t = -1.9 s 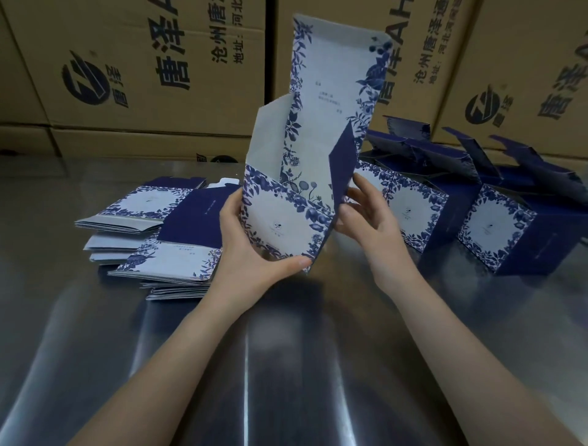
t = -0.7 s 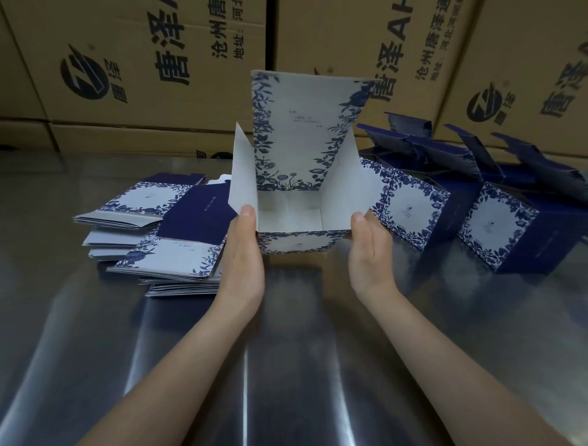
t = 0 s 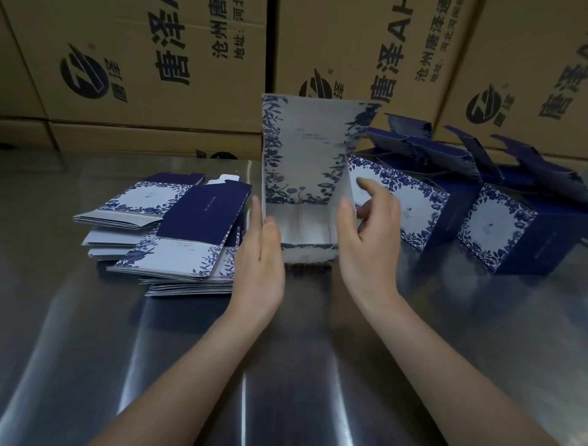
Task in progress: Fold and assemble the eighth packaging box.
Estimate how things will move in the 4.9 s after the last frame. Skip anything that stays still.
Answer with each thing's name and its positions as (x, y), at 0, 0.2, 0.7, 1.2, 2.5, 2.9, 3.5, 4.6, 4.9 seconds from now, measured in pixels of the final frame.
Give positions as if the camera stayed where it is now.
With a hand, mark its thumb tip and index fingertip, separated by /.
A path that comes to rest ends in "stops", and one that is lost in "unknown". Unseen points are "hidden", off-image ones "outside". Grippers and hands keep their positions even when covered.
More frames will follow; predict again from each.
blue and white floral packaging box: (305, 219) (310, 219) (321, 217) (327, 217) (325, 212) (317, 214) (308, 245) stops
left hand: (267, 217)/(260, 200) (267, 219)/(262, 215) (276, 229)/(269, 234) (280, 237)/(275, 243) (284, 233)/(269, 194) (268, 218)/(244, 178) (253, 211)/(256, 191) (273, 223)/(290, 207) (281, 222)/(282, 190)
right hand: (346, 199)/(355, 181) (345, 204)/(365, 171) (294, 219)/(294, 229) (281, 244)/(285, 247) (286, 237)/(290, 247) (294, 198)/(276, 183) (379, 194)/(360, 175) (344, 216)/(334, 194) (344, 212)/(339, 199)

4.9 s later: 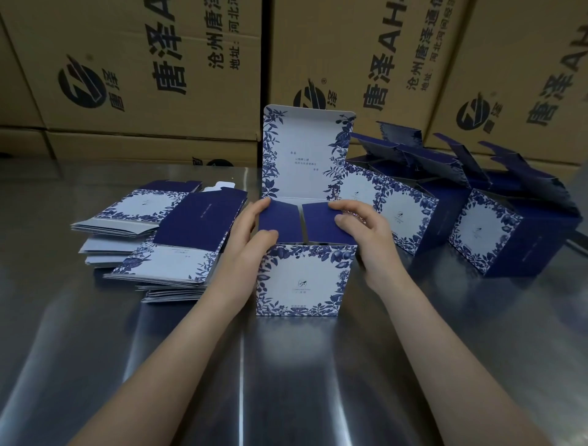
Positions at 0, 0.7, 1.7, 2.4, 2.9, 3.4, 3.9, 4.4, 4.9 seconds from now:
left hand: (274, 229)/(276, 198) (276, 230)/(288, 217) (265, 224)/(246, 176) (268, 225)/(279, 213) (287, 241)/(288, 219) (290, 244)/(291, 223) (294, 247)/(294, 226) (295, 243)/(299, 230) (297, 240)/(297, 230)
right hand: (336, 219)/(331, 205) (334, 223)/(325, 209) (336, 225)/(330, 192) (337, 226)/(322, 215) (320, 246)/(316, 220) (325, 248)/(319, 225) (321, 251)/(317, 224) (317, 243)/(314, 228) (322, 242)/(315, 220)

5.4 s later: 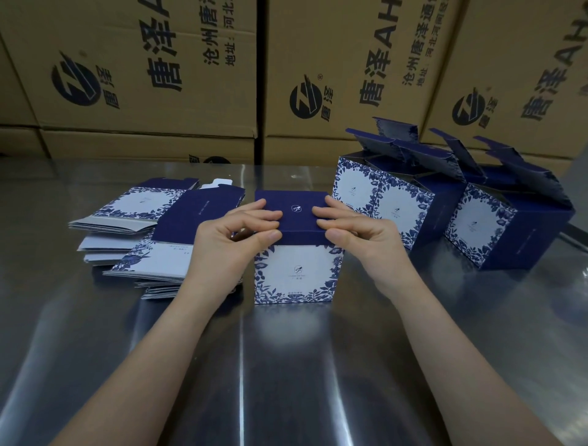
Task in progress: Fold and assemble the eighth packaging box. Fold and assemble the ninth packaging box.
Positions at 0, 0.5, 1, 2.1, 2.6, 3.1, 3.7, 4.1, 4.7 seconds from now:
blue and white floral packaging box: (297, 247) (296, 245) (289, 239) (333, 192) (340, 181) (349, 175) stops
blue and white floral packaging box: (170, 219) (170, 219) (170, 219) (170, 219) (170, 219) (170, 219) (191, 218) (227, 220) (272, 206)
left hand: (277, 235)/(278, 227) (270, 235)/(274, 227) (266, 227)/(260, 202) (298, 274)/(303, 274) (300, 276)/(303, 278) (240, 233)/(244, 225) (235, 245)/(219, 251) (264, 249)/(257, 239) (228, 221)/(232, 203)
right hand: (325, 235)/(318, 215) (329, 235)/(322, 218) (314, 242)/(316, 222) (340, 186)/(347, 175) (347, 175)/(359, 163) (325, 193)/(328, 160) (273, 249)/(265, 241) (273, 235)/(260, 239) (321, 221)/(312, 216)

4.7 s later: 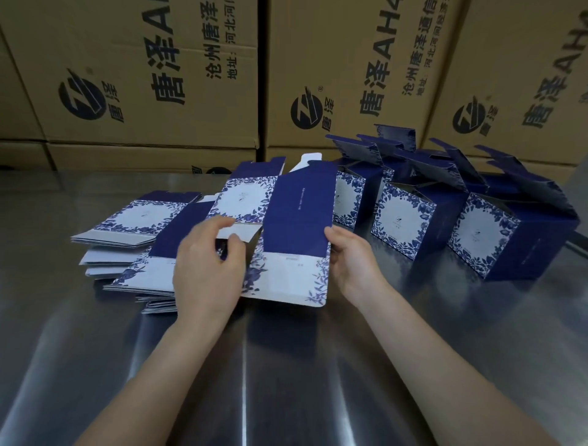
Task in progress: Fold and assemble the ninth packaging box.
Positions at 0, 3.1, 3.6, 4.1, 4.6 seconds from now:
blue and white floral packaging box: (273, 219) (253, 200) (287, 196) (273, 189) (287, 197)
right hand: (322, 233)/(313, 227) (263, 234)/(273, 197) (325, 192)/(325, 169) (284, 282)/(306, 169) (312, 258)/(338, 162)

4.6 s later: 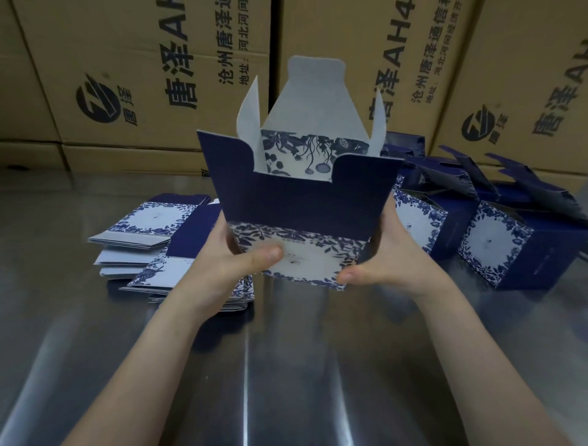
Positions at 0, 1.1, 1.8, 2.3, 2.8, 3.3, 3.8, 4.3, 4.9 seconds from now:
blue and white floral packaging box: (303, 202) (314, 207) (320, 212) (321, 222) (317, 223) (310, 222) (317, 228) (315, 238) (320, 245)
left hand: (286, 255)/(268, 204) (296, 251)/(267, 197) (272, 213)/(267, 179) (283, 233)/(280, 166) (288, 240)/(260, 182) (282, 238)/(260, 188) (276, 245)/(268, 183) (272, 247)/(280, 194) (275, 248)/(304, 207)
right hand: (328, 264)/(352, 169) (329, 243)/(336, 198) (362, 212)/(400, 156) (360, 222)/(380, 168) (355, 225)/(388, 175) (343, 232)/(370, 183) (347, 239)/(367, 178) (329, 254)/(356, 197) (370, 199)/(369, 202)

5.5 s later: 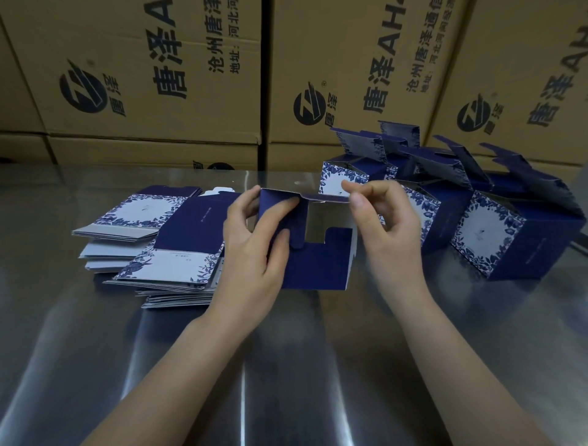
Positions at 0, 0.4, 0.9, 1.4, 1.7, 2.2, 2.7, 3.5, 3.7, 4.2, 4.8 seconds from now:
left hand: (283, 231)/(298, 197) (277, 230)/(281, 180) (283, 230)/(286, 182) (280, 228)/(256, 171) (281, 226)/(268, 170) (277, 227)/(276, 196) (280, 228)/(276, 198) (288, 239)/(264, 178) (288, 240)/(264, 181) (285, 240)/(266, 189) (296, 245)/(257, 171)
right hand: (355, 195)/(352, 200) (346, 206)/(340, 184) (331, 210)/(340, 180) (328, 214)/(336, 188) (331, 210)/(341, 176) (343, 213)/(325, 191) (307, 238)/(323, 191) (305, 235)/(329, 189) (303, 237)/(329, 195) (303, 238)/(331, 204) (321, 223)/(337, 186)

